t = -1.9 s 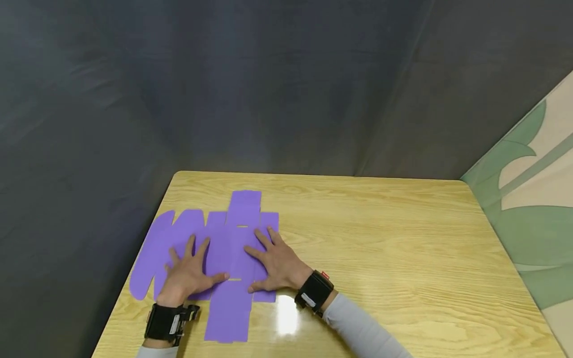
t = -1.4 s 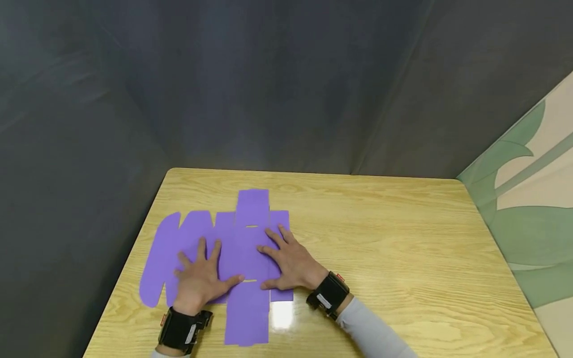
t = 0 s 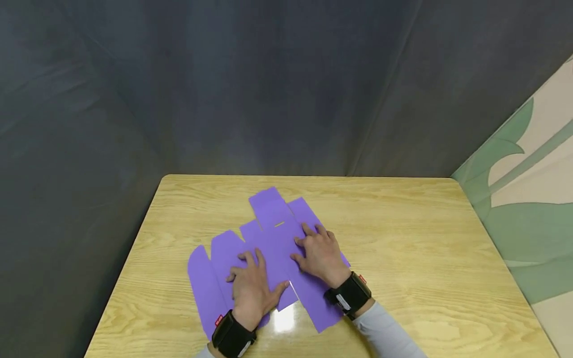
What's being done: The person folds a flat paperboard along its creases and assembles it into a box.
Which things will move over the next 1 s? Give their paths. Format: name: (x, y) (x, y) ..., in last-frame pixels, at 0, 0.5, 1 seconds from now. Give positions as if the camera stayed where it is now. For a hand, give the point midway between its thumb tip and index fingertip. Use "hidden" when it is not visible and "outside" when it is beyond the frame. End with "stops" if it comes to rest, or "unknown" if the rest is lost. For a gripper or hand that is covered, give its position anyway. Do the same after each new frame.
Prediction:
purple paperboard box blank: (269, 264) (290, 261) (300, 261)
left hand: (280, 267) (296, 275) (304, 280)
right hand: (299, 248) (308, 239) (309, 235)

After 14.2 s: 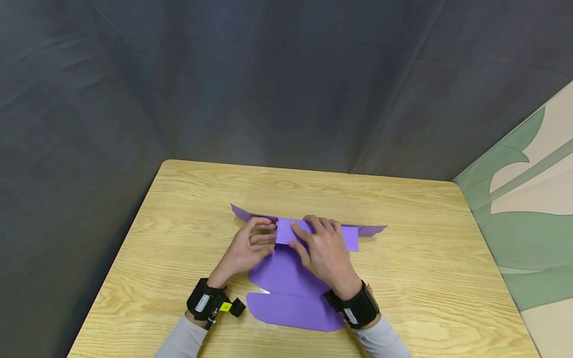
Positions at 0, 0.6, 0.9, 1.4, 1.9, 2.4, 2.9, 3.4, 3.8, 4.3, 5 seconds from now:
left hand: (278, 236) (276, 233) (274, 226) (261, 226) (257, 227) (257, 229) (264, 238) (270, 244) (274, 246) (280, 249) (284, 249)

